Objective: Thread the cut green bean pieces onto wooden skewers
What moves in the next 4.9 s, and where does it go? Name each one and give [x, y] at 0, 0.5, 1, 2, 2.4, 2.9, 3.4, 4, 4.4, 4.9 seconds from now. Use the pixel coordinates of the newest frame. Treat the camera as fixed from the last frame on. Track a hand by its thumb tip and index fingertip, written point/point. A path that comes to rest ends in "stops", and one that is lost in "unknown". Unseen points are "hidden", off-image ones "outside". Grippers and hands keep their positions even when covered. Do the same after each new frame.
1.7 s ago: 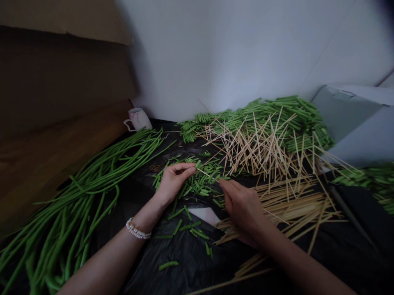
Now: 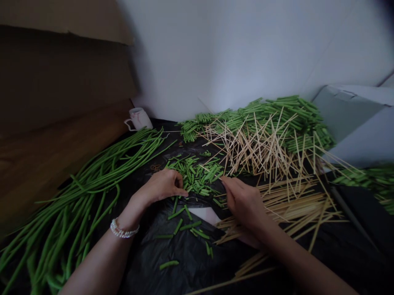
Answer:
cut green bean piece: [185, 191] [191, 166] [193, 167] [194, 167] [197, 169] [198, 169] [198, 171] hidden hidden hidden
left hand: [187, 194]/[181, 191] [192, 168]/[192, 169] [194, 169]/[196, 166] [194, 169]/[195, 166] [196, 171]/[196, 170] [197, 172]/[196, 170] [197, 173]/[196, 173] [192, 175]/[191, 177] [175, 192]/[178, 178] [191, 178]/[196, 165]
right hand: [228, 187]/[219, 180] [227, 187]/[218, 180] [226, 189]/[216, 182] [227, 189]/[216, 182] [225, 191]/[215, 185] [225, 192]/[213, 187] [224, 192]/[213, 188] [225, 187]/[215, 183] stops

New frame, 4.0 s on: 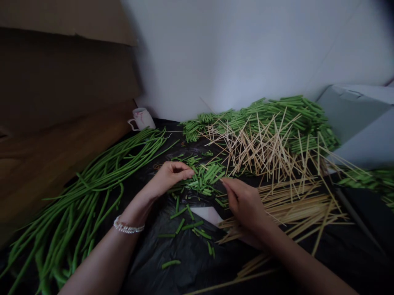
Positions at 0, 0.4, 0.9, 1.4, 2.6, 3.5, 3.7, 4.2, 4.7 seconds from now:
cut green bean piece: hidden hidden hidden [190, 166] [196, 165] [199, 166] [200, 167] [201, 172] [204, 174]
left hand: [195, 174]/[194, 176] [177, 191]/[180, 178] [193, 177]/[198, 164] [189, 169]/[192, 168] [195, 169]/[196, 165] [197, 170]/[198, 166] [197, 171]/[199, 167] [201, 175]/[201, 172] [205, 178]/[204, 178]
right hand: [227, 187]/[218, 183] [227, 187]/[219, 182] [226, 187]/[218, 182] [231, 182]/[224, 178] [229, 184]/[221, 179] [227, 188]/[217, 184] [227, 189]/[217, 185] [221, 188]/[213, 192] [226, 189]/[216, 186]

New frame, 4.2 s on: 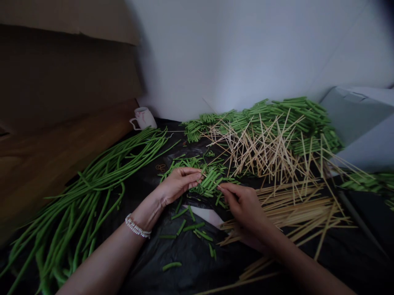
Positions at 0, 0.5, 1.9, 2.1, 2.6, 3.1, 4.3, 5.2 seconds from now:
wooden skewer: [213, 181] [215, 179] [221, 173] [218, 176] [217, 176] [217, 177] [214, 181] [217, 177]
left hand: [203, 176]/[203, 173] [207, 178]/[206, 179] [203, 174]/[203, 166] [203, 174]/[203, 164] [203, 174]/[202, 165] [201, 170]/[201, 166] [202, 176]/[200, 173] [178, 170]/[177, 168]
right hand: [224, 189]/[215, 193] [228, 190]/[218, 187] [234, 183]/[225, 178] [231, 187]/[222, 185] [230, 188]/[221, 184] [230, 188]/[220, 183] [229, 193]/[218, 189] [230, 188]/[221, 185]

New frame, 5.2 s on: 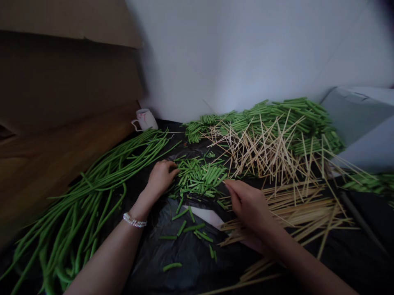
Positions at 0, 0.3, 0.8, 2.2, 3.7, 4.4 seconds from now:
cut green bean piece: hidden hidden [176, 165] [198, 171] stops
left hand: [179, 170]/[177, 168] [176, 174]/[171, 174] [176, 167]/[175, 167] [198, 173]/[199, 169] stops

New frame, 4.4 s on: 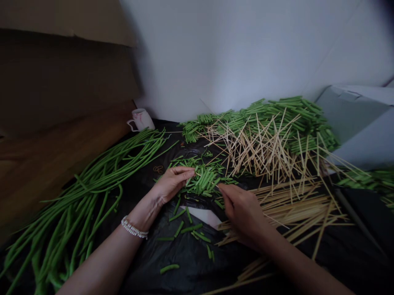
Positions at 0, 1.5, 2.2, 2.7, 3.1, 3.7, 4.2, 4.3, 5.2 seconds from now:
wooden skewer: [211, 181] [215, 176] [235, 112] hidden hidden hidden hidden hidden hidden
wooden skewer: hidden hidden hidden hidden hidden hidden [254, 220] [254, 220] [275, 239]
left hand: [196, 174]/[195, 170] [200, 176]/[200, 173] [178, 156]/[185, 154] [187, 162]/[191, 160] [187, 162]/[191, 161] [189, 164]/[193, 162] stops
right hand: [226, 194]/[216, 192] [227, 188]/[217, 182] [262, 157]/[254, 157] [241, 176]/[232, 187] [265, 197]/[251, 197] [284, 204]/[281, 208] [277, 202]/[276, 207] [275, 201]/[274, 205] [273, 206]/[274, 212]

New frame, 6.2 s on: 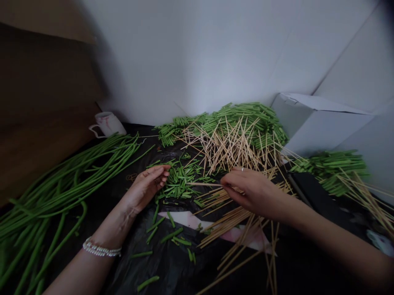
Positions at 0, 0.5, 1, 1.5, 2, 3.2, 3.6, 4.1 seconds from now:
wooden skewer: [219, 185] [204, 178] [191, 176] [192, 179] [193, 179] [190, 178] [189, 180] [189, 182]
cut green bean piece: hidden hidden hidden hidden [155, 167] [166, 174] [169, 171] [170, 173]
left hand: [165, 170]/[169, 167] [165, 170]/[169, 167] [158, 167]/[160, 166] [147, 171]/[150, 172] [154, 170]/[158, 165] [168, 174]/[169, 172] [169, 176]/[169, 172] [170, 178]/[169, 174]
right hand: [227, 187]/[226, 192] [220, 182]/[207, 182] [206, 183]/[203, 183] [210, 185]/[201, 179] [212, 185]/[202, 179] [214, 187]/[202, 179] [211, 188]/[201, 181] [212, 191]/[201, 184]

